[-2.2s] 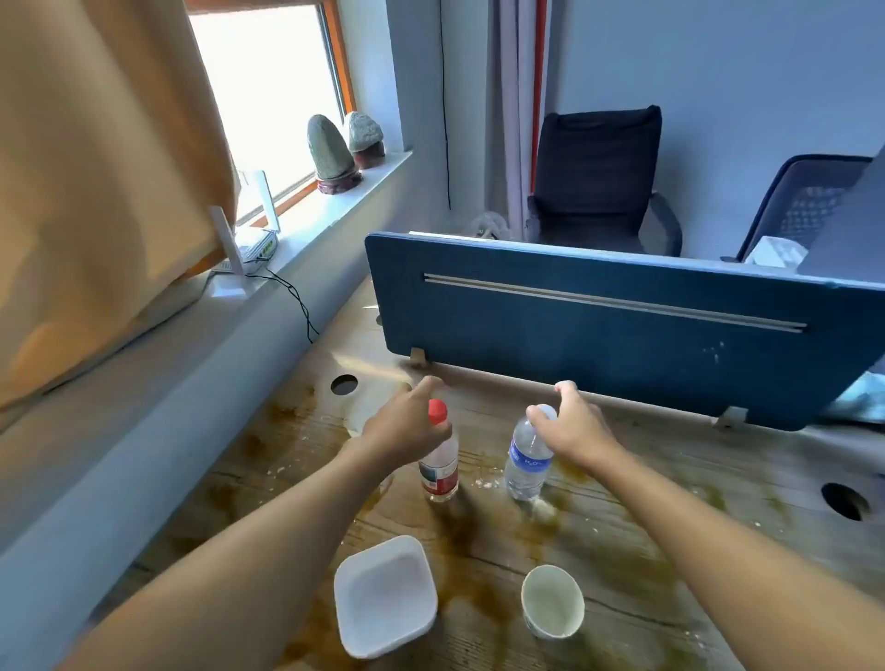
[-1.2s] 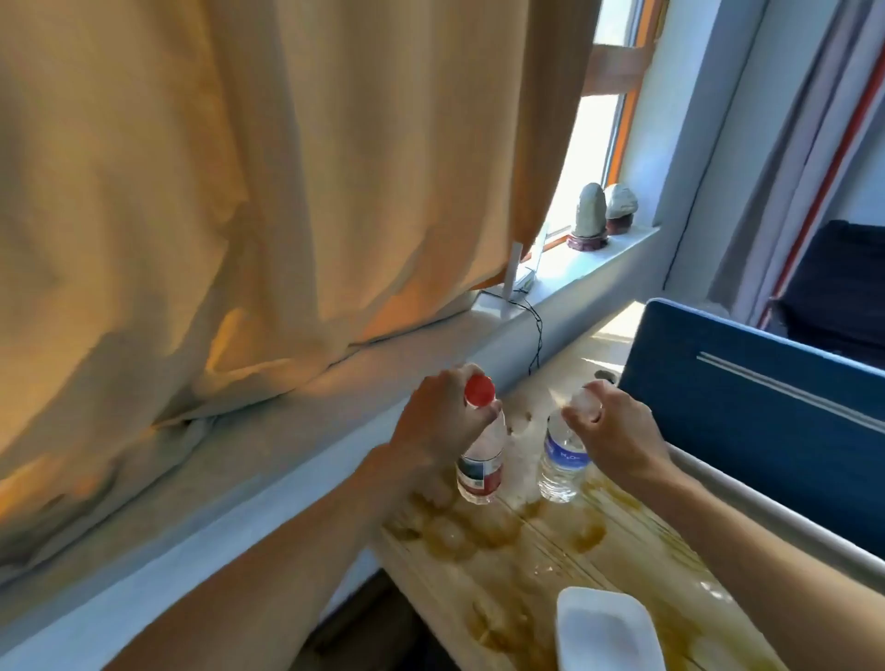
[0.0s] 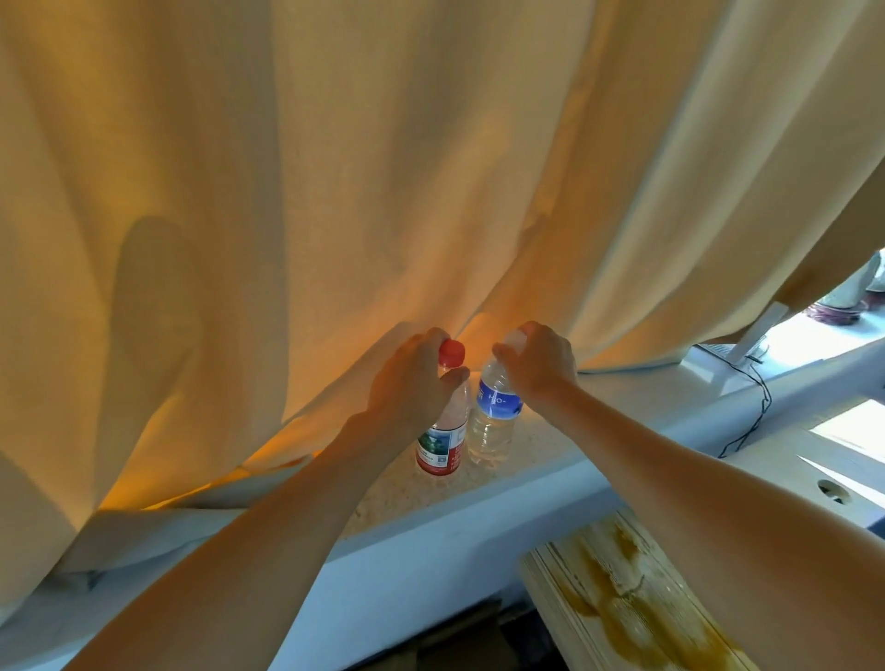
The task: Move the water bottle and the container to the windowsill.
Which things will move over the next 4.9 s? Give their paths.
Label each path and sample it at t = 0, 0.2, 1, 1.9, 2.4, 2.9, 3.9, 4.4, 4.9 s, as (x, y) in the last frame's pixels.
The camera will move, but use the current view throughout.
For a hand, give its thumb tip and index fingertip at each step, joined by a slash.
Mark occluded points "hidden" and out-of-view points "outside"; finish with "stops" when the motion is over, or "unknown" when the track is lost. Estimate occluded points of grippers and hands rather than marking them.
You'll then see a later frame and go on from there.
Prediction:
red-capped plastic bottle: (444, 416) (446, 415) (447, 394) (447, 394) (447, 394) (447, 394) (447, 394) (447, 394) hidden
white square plastic container: outside outside outside outside outside (662, 459) (553, 406) (565, 413) hidden
paper cup with green print: hidden hidden hidden outside outside (771, 514) (609, 404) stops
left hand: (468, 367)/(452, 348) (472, 368)/(455, 346) (496, 441)/(495, 425) outside outside (670, 503)/(676, 504) (539, 485)/(554, 461) (651, 453)/(661, 452) outside
right hand: (499, 341)/(512, 335) (508, 342)/(523, 334) (605, 476)/(617, 425) outside outside (779, 553)/(765, 543) (624, 431)/(615, 414) (692, 463)/(676, 439) outside

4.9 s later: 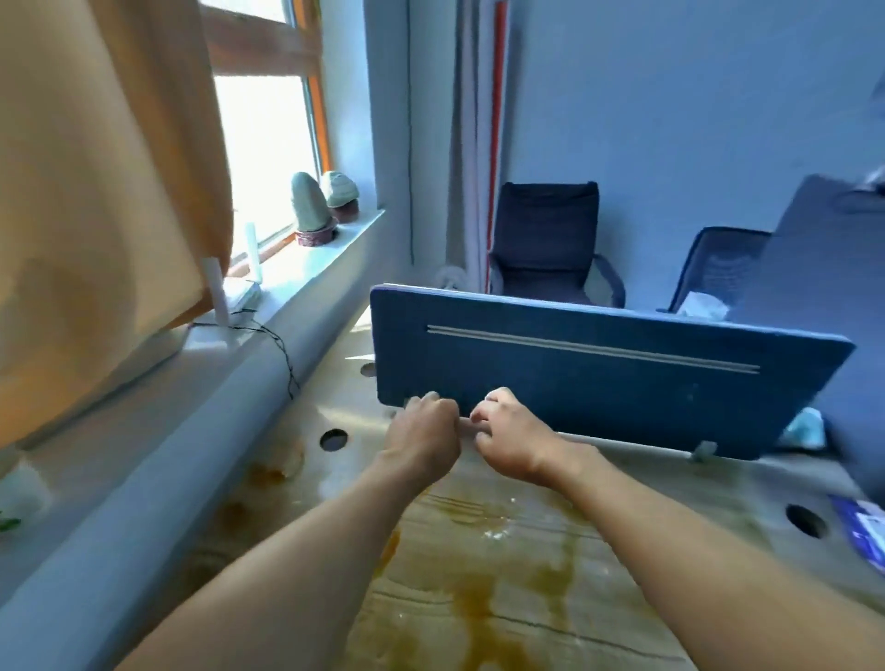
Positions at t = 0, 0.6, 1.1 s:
left hand: (447, 418)/(454, 424) (803, 493)/(814, 516) (826, 493)/(836, 513)
right hand: (475, 430)/(469, 427) (860, 526)/(858, 528) outside

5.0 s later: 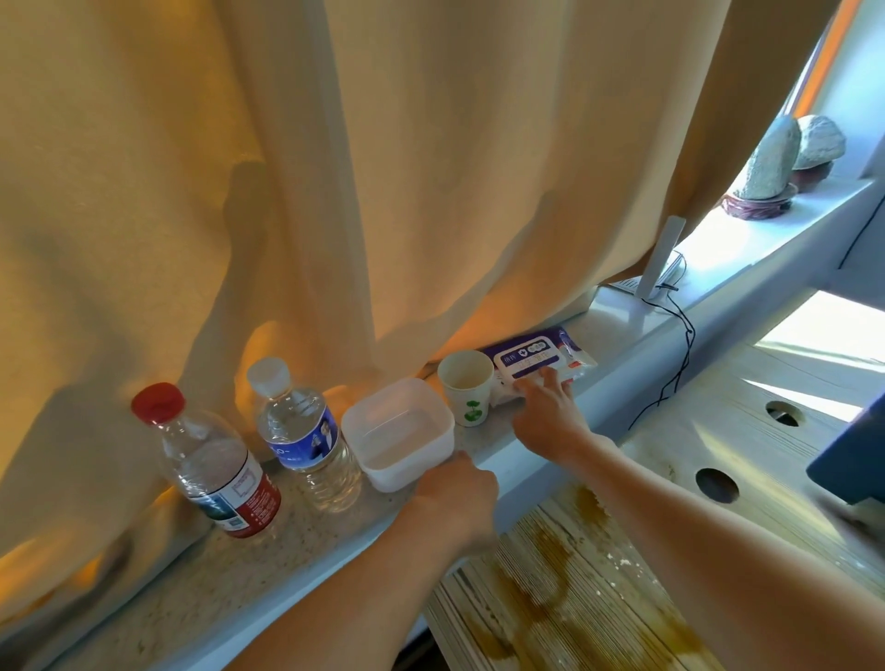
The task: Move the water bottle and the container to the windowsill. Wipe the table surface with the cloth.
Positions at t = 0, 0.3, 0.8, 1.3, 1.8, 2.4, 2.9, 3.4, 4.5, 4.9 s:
left hand: (476, 514)/(472, 512) (481, 524)/(474, 516) outside unknown
right hand: (523, 413)/(515, 373) (564, 436)/(559, 396) outside unknown

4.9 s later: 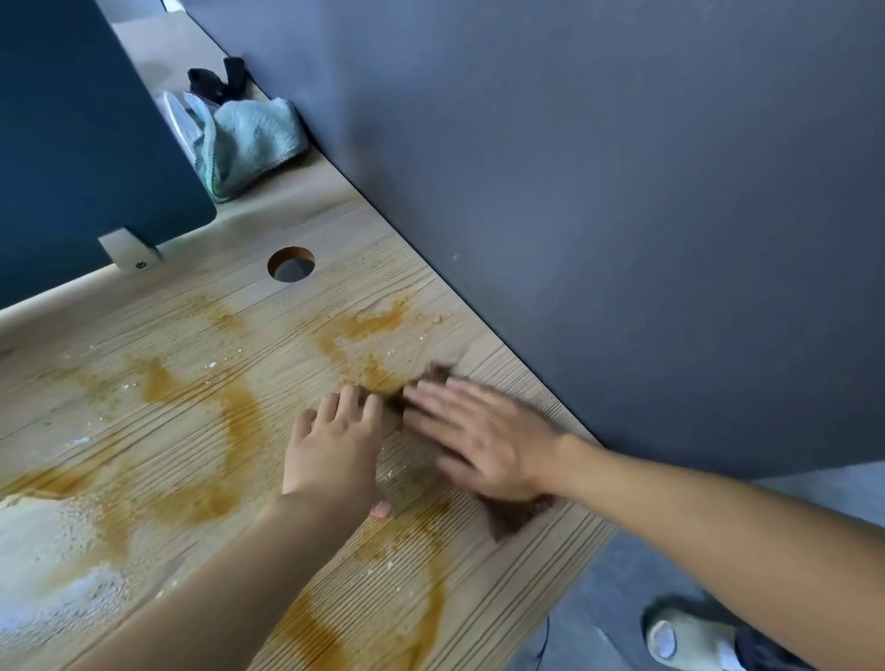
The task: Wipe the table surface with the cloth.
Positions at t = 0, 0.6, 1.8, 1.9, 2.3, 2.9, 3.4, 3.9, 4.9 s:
brown cleaning cloth: (478, 450) (463, 370) (414, 366) (418, 405) (410, 348) (400, 365) (380, 347) (360, 323) (332, 325)
left hand: (394, 504)/(377, 399) (354, 468)/(337, 356) (335, 448)/(316, 356) (334, 444)/(316, 356) (338, 444)/(314, 354) (301, 386)/(284, 313) (292, 380)/(279, 313) (296, 383)/(278, 310) (294, 377)/(276, 305)
right hand: (435, 448)/(412, 398) (423, 361)/(417, 318) (377, 369)/(375, 320) (378, 417)/(360, 368) (372, 344)/(374, 300) (365, 375)/(354, 332) (347, 359)/(334, 318) (329, 336)/(315, 298) (303, 341)/(288, 303)

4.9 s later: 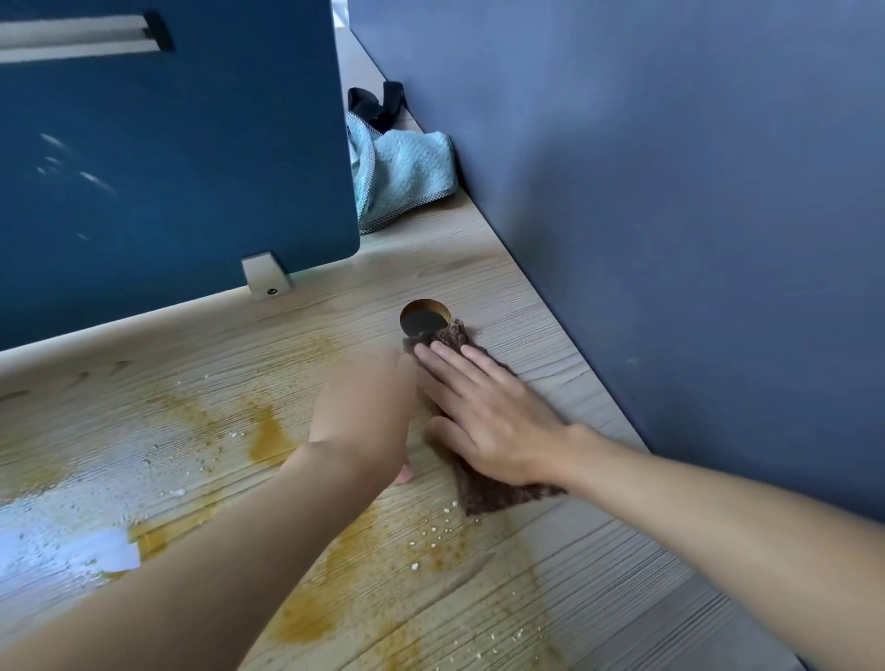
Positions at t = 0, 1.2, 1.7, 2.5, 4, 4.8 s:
brown cleaning cloth: (481, 419) (484, 437) (483, 497) (522, 455) (585, 549) outside
left hand: (410, 457)/(407, 368) (377, 530)/(377, 417) (381, 534)/(383, 414) (380, 569)/(394, 477) outside/(406, 537) outside/(403, 542)
right hand: (431, 419)/(417, 365) (434, 419)/(439, 362) (431, 485)/(431, 416) (482, 431)/(477, 373) (537, 516)/(537, 446) outside/(513, 641)

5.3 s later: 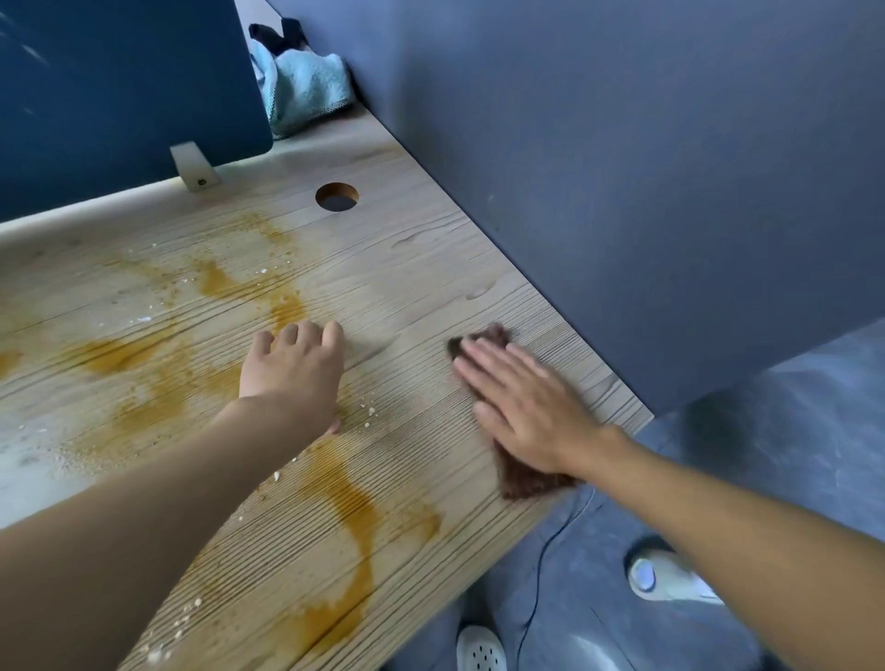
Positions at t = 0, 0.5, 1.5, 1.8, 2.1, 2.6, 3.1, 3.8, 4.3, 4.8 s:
brown cleaning cloth: (513, 414) (481, 517) (422, 498) (386, 477) (393, 497) (350, 448) (338, 432) (367, 470) (345, 432) (298, 368)
left hand: (340, 420)/(329, 333) (378, 442)/(381, 394) (459, 464)/(413, 409) (408, 438)/(372, 379) (427, 472)/(414, 406) (380, 416)/(353, 361) (366, 397)/(334, 347) (404, 461)/(403, 395) (377, 415)/(373, 357) (328, 342)/(303, 294)
right hand: (473, 402)/(459, 357) (471, 393)/(441, 383) (484, 424)/(467, 375) (466, 404)/(450, 359) (466, 404)/(449, 359) (465, 405)/(449, 356) (438, 380)/(426, 337) (439, 380)/(427, 339) (434, 368)/(429, 345) (405, 348)/(398, 310)

